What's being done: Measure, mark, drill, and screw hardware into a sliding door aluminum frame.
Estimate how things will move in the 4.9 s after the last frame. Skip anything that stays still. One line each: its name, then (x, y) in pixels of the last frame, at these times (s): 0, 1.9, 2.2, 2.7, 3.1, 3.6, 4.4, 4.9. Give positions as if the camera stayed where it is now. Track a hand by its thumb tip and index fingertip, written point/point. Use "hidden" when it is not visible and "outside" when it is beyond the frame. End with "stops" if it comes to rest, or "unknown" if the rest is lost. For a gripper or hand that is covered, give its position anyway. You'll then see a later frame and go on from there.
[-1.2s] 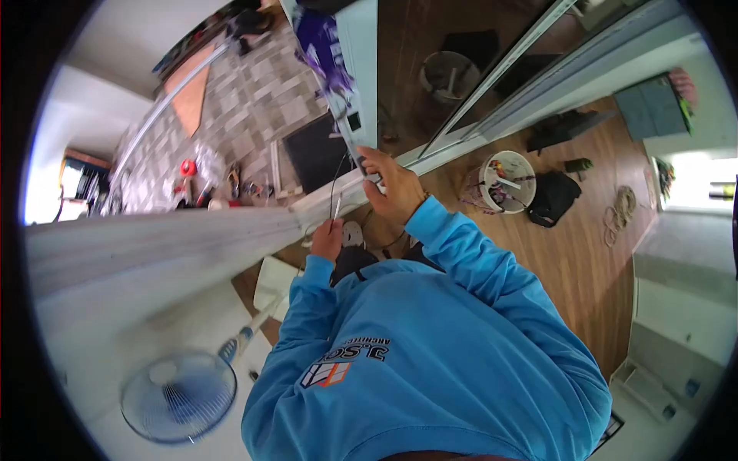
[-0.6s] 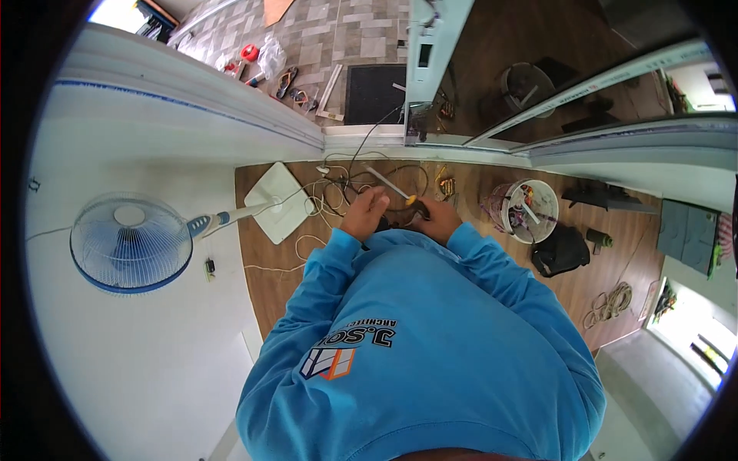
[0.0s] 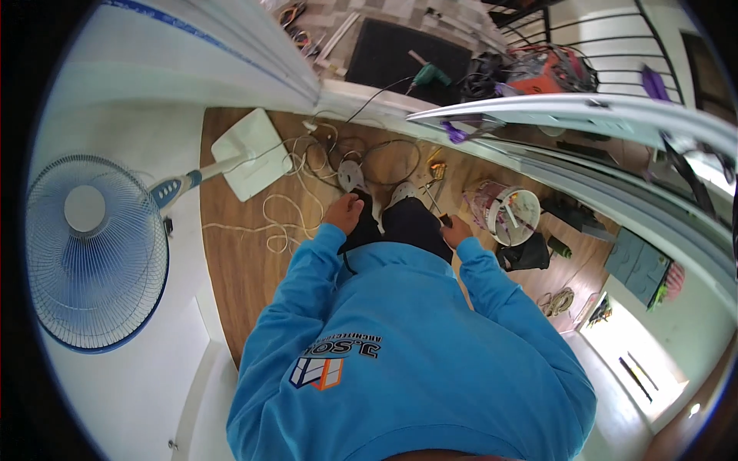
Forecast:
white extension cord socket: (309, 126) (335, 125) (371, 92) (350, 113) (349, 115) (352, 114) (352, 116) (344, 120)
power plug with dark drill cord: hidden (336, 134) (311, 186) (304, 189) hidden hidden hidden hidden
black power plug with thick cord: hidden hidden (327, 137) (326, 136) (343, 126) stops
left hand: (360, 204)/(355, 199) (334, 140)/(329, 139) (315, 177)/(309, 178) (331, 138)/(319, 134) (344, 131)/(341, 125) stops
right hand: (442, 227)/(446, 222) (340, 116)/(341, 117) (374, 85)/(373, 86) (350, 113)/(351, 111) (349, 115)/(349, 114) (353, 112)/(351, 113) (354, 113)/(350, 115) (346, 124)/(346, 123)

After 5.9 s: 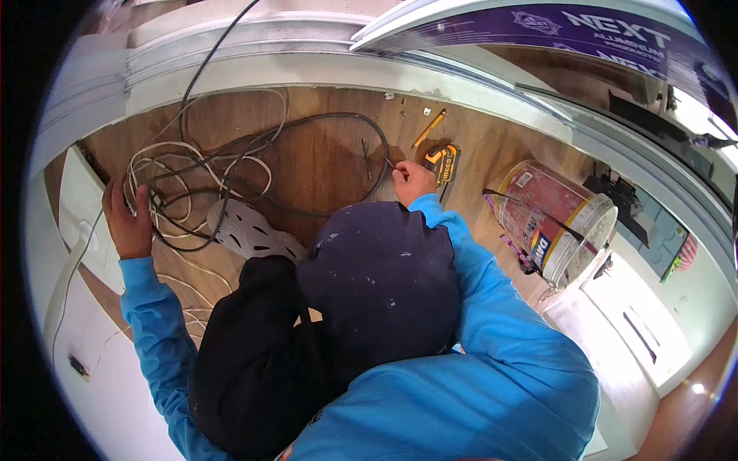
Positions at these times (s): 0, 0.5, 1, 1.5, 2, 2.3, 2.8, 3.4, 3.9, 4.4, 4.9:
white extension cord socket: (134, 203) (144, 204) (146, 209) (149, 215) stops
small metal latch piece: hidden (417, 183) (406, 180) (263, 172) (216, 113) (153, 176) (126, 121) hidden hidden hidden hidden
yellow pencil: (429, 128) (429, 128) (429, 128) (429, 128) (426, 131) (424, 134) (451, 134) hidden hidden hidden hidden
left hand: (138, 188)/(121, 175) (151, 192)/(136, 175) (169, 183)/(160, 165) (251, 166)/(253, 148) (198, 104)/(202, 81) (149, 174)/(146, 155) (112, 122)/(113, 90) unknown
right hand: (399, 171)/(402, 167) (396, 208)/(400, 203) (403, 180)/(414, 169) (280, 185)/(268, 164) (261, 136)/(244, 111) (420, 126)/(428, 122) (453, 124)/(460, 118) unknown

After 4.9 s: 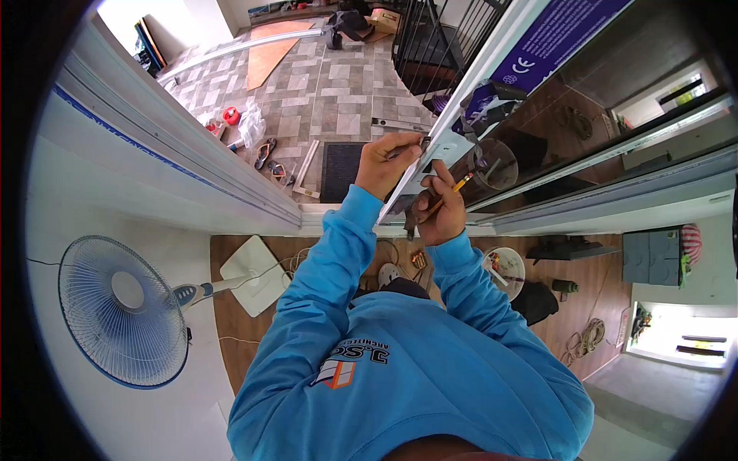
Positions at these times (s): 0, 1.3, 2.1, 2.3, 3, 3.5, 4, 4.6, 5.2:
small metal latch piece: (424, 143) (410, 160) (414, 166) (414, 166) (414, 166) (402, 159) (339, 168) stops
yellow pencil: (455, 188) (491, 164) (486, 123) (482, 122) (483, 121) (513, 178) (481, 215) (403, 192) (382, 186)
left hand: (417, 152)/(419, 137) (447, 153)/(427, 134) (441, 146)/(428, 126) (441, 146)/(429, 125) (442, 144)/(430, 125) (431, 141)/(412, 121) (361, 143)/(345, 128) (397, 181)/(381, 154) (334, 230)/(331, 223)
right hand: (438, 181)/(436, 160) (461, 164)/(454, 157) (456, 143)/(452, 140) (453, 143)/(450, 139) (456, 141)/(450, 139) (483, 184)/(479, 187) (468, 212)/(465, 210) (384, 264)/(384, 260) (376, 193)/(389, 190)

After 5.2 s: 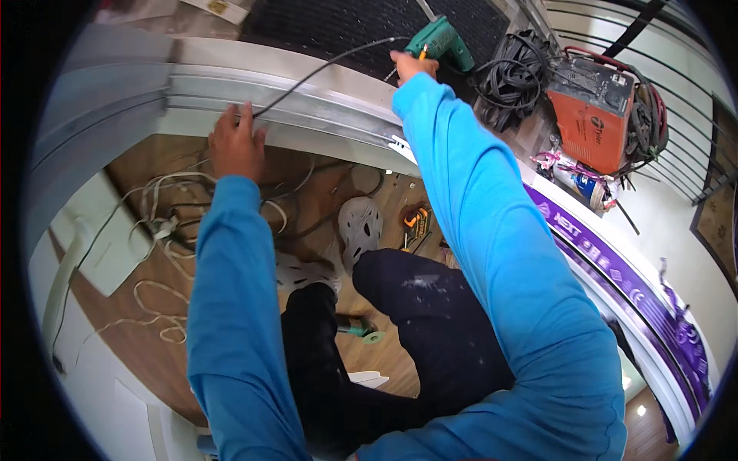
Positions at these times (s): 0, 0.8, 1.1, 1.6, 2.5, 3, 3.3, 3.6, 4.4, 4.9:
yellow pencil: (423, 53) (333, 437) (307, 315) (320, 265) hidden hidden hidden hidden hidden hidden
green electric drill: (436, 41) (248, 412) (245, 300) (262, 244) stops
left hand: (254, 130)/(249, 108) (222, 423)/(218, 422) (241, 372)/(234, 370) (263, 350)/(253, 340) outside/(493, 459) unknown
right hand: (393, 57)/(424, 65) (326, 417)/(295, 398) (307, 298)/(272, 291) (335, 256)/(315, 244) unknown

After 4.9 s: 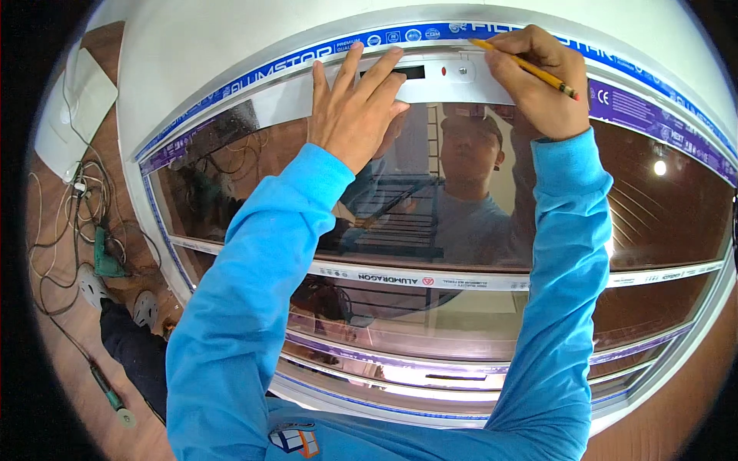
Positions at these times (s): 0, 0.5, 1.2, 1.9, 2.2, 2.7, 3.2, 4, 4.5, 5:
yellow pencil: (525, 68) (523, 61) (519, 60) (527, 64) (563, 127) (361, 187) (351, 210) (181, 181) (207, 174) (256, 164)
aluminum-framed sliding glass door: (438, 184) (438, 184) (438, 184) (438, 185) (424, 208) (358, 240) stops
metal try square: (209, 140) (209, 140) (209, 140) (209, 140) (209, 140) (209, 140) (209, 140) (209, 140) (210, 139) (473, 100)
left hand: (402, 105)/(397, 78) (403, 106)/(396, 80) (405, 106)/(398, 78) (404, 106)/(399, 77) (389, 144)/(392, 117) (291, 140)/(300, 124) (86, 278)/(80, 266) (75, 268)/(69, 259) (98, 240)/(93, 235) (302, 147)/(288, 134)
right hand: (495, 51)/(499, 46) (487, 52)/(492, 53) (488, 52)/(490, 50) (501, 52)/(503, 50) (538, 90)/(545, 91) (349, 165)/(356, 163) (352, 185)/(361, 178) (181, 183)/(181, 179) (188, 166)/(193, 159) (255, 164)/(278, 150)

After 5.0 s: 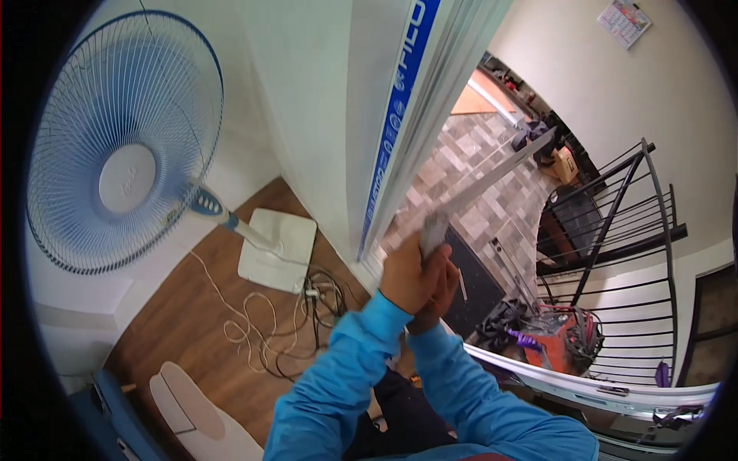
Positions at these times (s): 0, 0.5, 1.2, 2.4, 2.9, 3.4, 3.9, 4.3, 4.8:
yellow pencil: (440, 254) (493, 236) (497, 186) (489, 128) (492, 126) (491, 131) (500, 122) (499, 126) (441, 319)
metal try square: (464, 198) (426, 110) (413, 101) (410, 114) (409, 114) (406, 109) (408, 109) (407, 105) (419, 251)
left hand: (440, 250)/(428, 240) (390, 160)/(380, 147) (400, 155)/(383, 149) (397, 160)/(380, 148) (396, 160)/(381, 149) (395, 159)/(378, 146) (397, 159)/(381, 151) (396, 156)/(383, 152) (358, 272)/(356, 269)
right hand: (415, 273)/(434, 251) (483, 203)/(485, 177) (512, 174)/(490, 141) (467, 118)/(454, 99) (472, 111)/(459, 96) (470, 121)/(461, 102) (475, 107)/(471, 87) (479, 116)/(481, 93) (426, 307)/(426, 304)

